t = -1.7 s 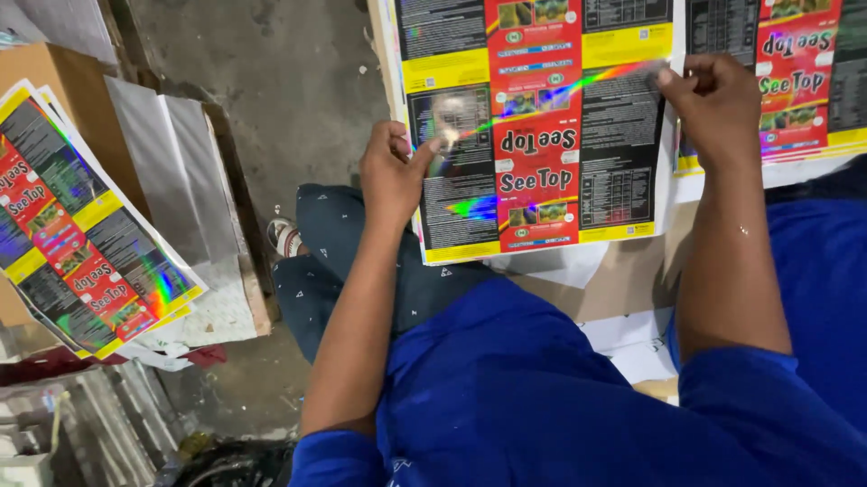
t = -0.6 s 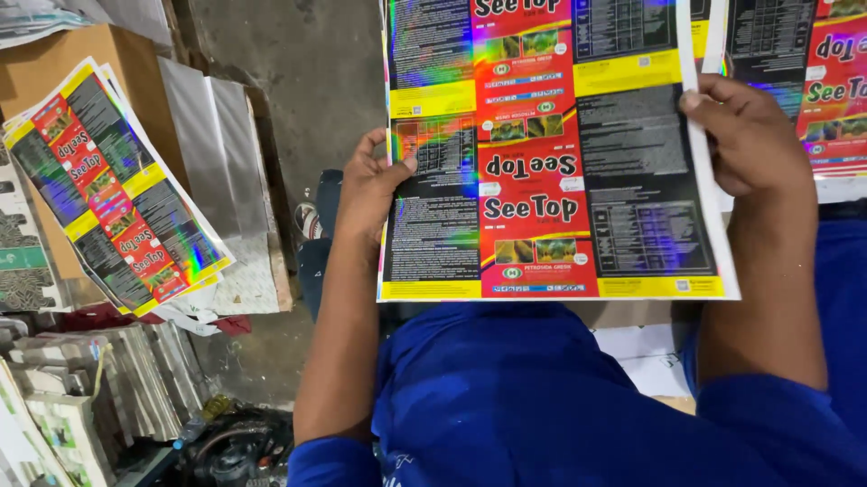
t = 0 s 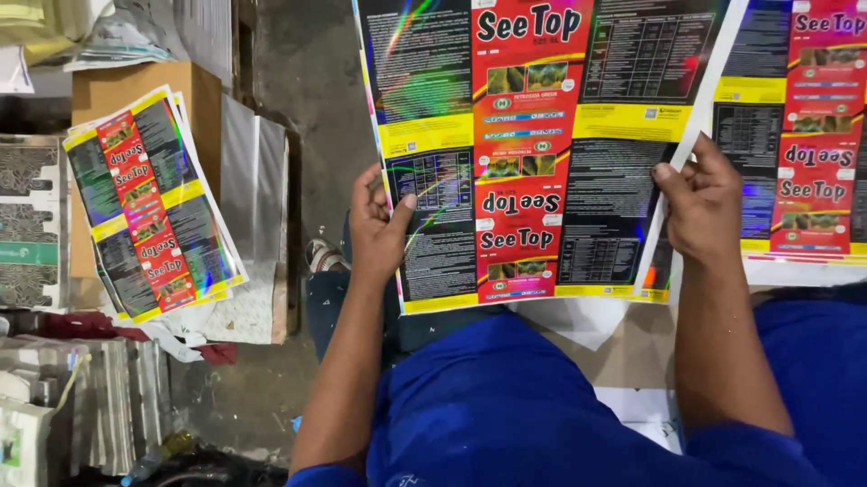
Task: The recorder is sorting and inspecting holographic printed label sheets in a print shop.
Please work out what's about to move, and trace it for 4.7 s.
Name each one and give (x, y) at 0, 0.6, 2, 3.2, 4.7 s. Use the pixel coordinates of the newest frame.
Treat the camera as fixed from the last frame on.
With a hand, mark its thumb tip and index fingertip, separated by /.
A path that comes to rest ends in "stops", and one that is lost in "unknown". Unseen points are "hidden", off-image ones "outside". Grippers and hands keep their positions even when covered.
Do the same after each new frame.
holographic SeeTop label sheet: (522, 127) (522, 149) (524, 88) (311, 100) (111, 208)
holographic SeeTop label sheet: hidden hidden hidden (538, 162) (580, 129)
left hand: (412, 196)/(388, 163) (404, 170)/(373, 132) (402, 167)/(372, 130) (324, 261)/(301, 241) (364, 202)/(351, 187)
right hand: (659, 168)/(675, 124) (661, 135)/(678, 102) (659, 126)/(675, 92) (410, 141)/(420, 96) (720, 174)/(726, 165)

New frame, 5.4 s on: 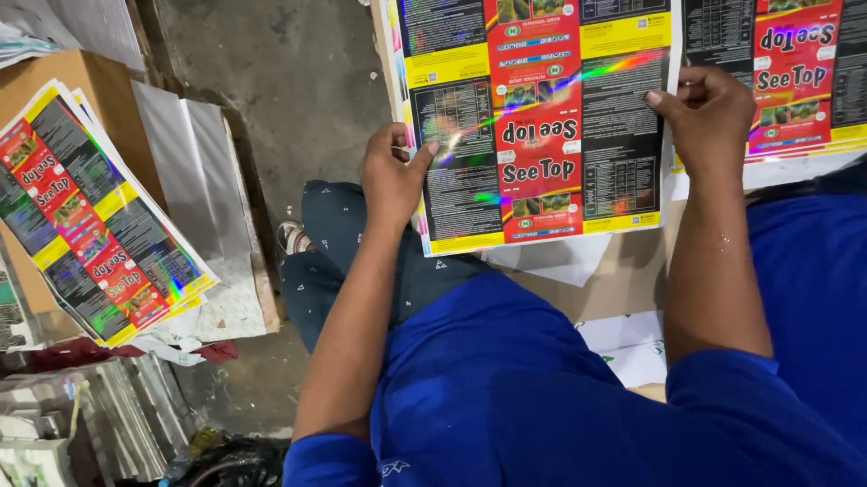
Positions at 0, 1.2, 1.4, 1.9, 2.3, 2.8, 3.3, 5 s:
holographic SeeTop label sheet: (534, 57) (404, 50) (356, 47) (284, 66) (240, 87) (198, 99) (130, 174) (38, 260)
holographic SeeTop label sheet: hidden hidden hidden (620, 16) (620, 16) (620, 16) (620, 16) (580, 52)
left hand: (433, 148)/(407, 130) (301, 175)/(287, 157) (264, 190)/(245, 173) (234, 216)/(211, 199) (176, 283)/(203, 235) (288, 289)/(273, 250) (287, 262)/(269, 241) (389, 188)/(356, 167)
right hand: (652, 103)/(672, 86) (577, 103)/(582, 64) (562, 85)/(566, 51) (520, 71)/(517, 40) (497, 75)/(493, 45) (447, 81)/(448, 35) (360, 113)/(363, 60) unknown

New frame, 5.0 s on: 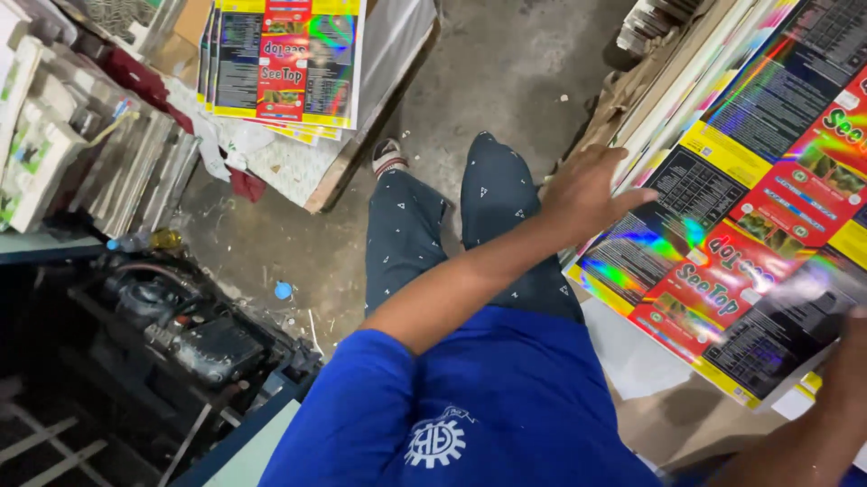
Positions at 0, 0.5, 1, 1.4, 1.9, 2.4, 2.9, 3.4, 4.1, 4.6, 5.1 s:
holographic SeeTop label sheet: (793, 203) (727, 201) (709, 173) (698, 168) (746, 157) (753, 156) (750, 162) (743, 164) (717, 152) (719, 152) (734, 146)
left hand: (648, 191)/(627, 152) (644, 203)/(635, 163) (633, 178)/(630, 146) (631, 167)/(622, 143) (622, 151)/(619, 144) (614, 153)/(610, 144) (615, 155)/(613, 147) (612, 156)/(609, 148) (602, 154)/(599, 148) stops

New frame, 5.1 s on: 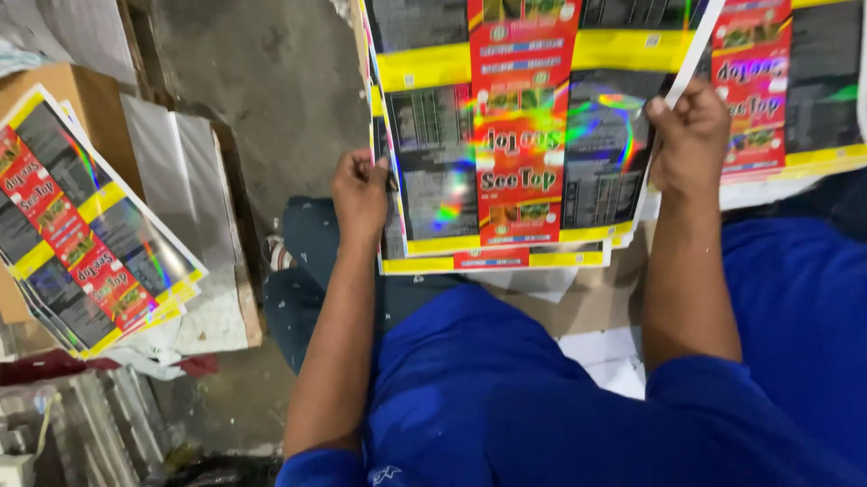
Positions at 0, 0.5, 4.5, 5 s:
holographic SeeTop label sheet: (522, 57) (529, 112) (83, 195) (83, 195)
holographic SeeTop label sheet: hidden hidden (492, 124) (512, 129)
left hand: (384, 164)/(378, 162) (384, 154)/(378, 150) (408, 173)/(386, 166) (419, 170)/(398, 159)
right hand: (651, 105)/(666, 83) (665, 78)/(685, 69) unknown

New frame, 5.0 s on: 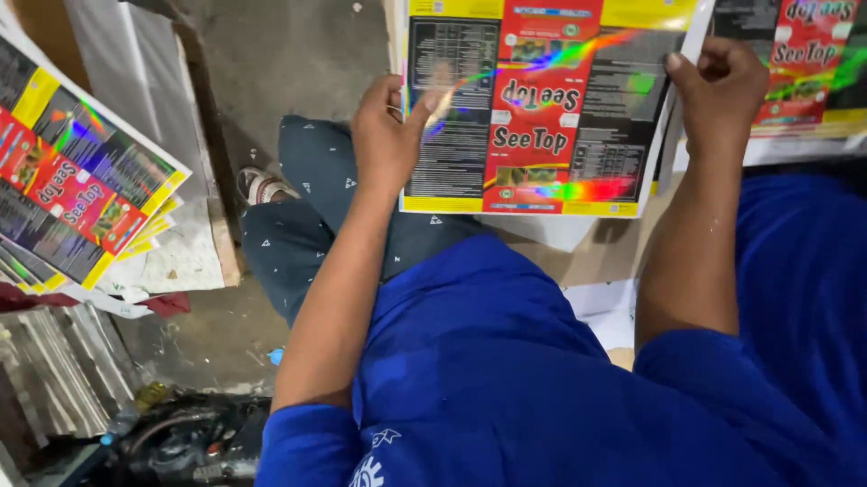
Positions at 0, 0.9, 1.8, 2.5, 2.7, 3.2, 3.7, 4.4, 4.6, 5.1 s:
holographic SeeTop label sheet: (545, 47) (545, 48) outside outside outside (21, 135) (51, 169) (47, 157) (39, 154) (24, 100)
holographic SeeTop label sheet: hidden hidden hidden hidden outside outside outside (617, 45) (603, 52) (523, 16)
left hand: (434, 101)/(408, 87) (407, 102)/(391, 88) (393, 117)/(365, 78) (271, 152)/(316, 88) (278, 246)/(277, 171) (147, 253)/(123, 243) (120, 244)/(119, 235) (131, 246)/(138, 257) (142, 221)/(128, 230) (307, 147)/(364, 137)
right hand: (673, 69)/(693, 52) (677, 67)/(692, 64) (666, 46)/(692, 5) (637, 38)/(663, 4) (497, 66)/(512, 37) (495, 85)/(500, 36) (730, 69)/(749, 57) (717, 82)/(735, 64) (715, 82)/(741, 66) (630, 92)/(629, 73)

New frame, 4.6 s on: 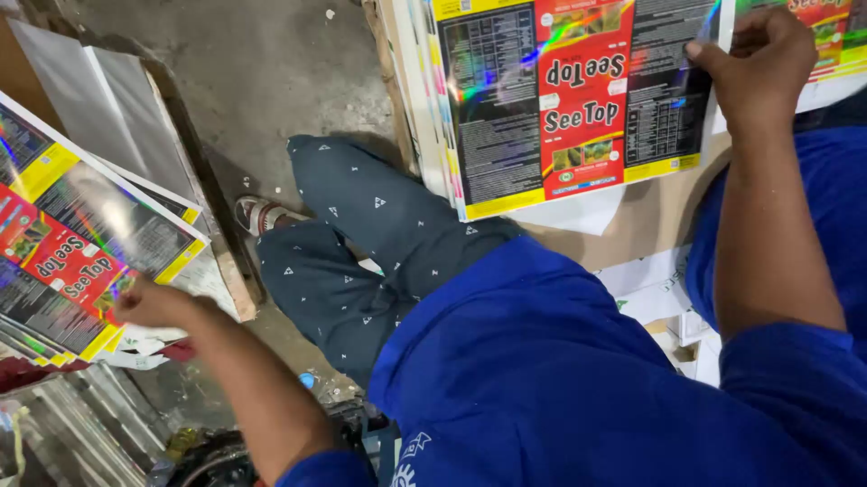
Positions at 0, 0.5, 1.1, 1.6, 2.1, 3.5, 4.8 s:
holographic SeeTop label sheet: (583, 47) (497, 27) (356, 80) (328, 100) outside (15, 310) (15, 310)
holographic SeeTop label sheet: hidden hidden (627, 59) (627, 59) (627, 59) outside (566, 16)
left hand: (140, 279)/(128, 290) (296, 192)/(353, 171) (303, 283)/(265, 257) (291, 293)/(267, 271) (174, 338)/(160, 322) (278, 184)/(266, 187) (413, 110)/(371, 88)
right hand: (702, 61)/(726, 43) (617, 86)/(613, 66) (558, 112)/(551, 91) (556, 87)/(564, 60) (538, 91)/(536, 61) (677, 65)/(705, 38) (679, 62)/(705, 44)

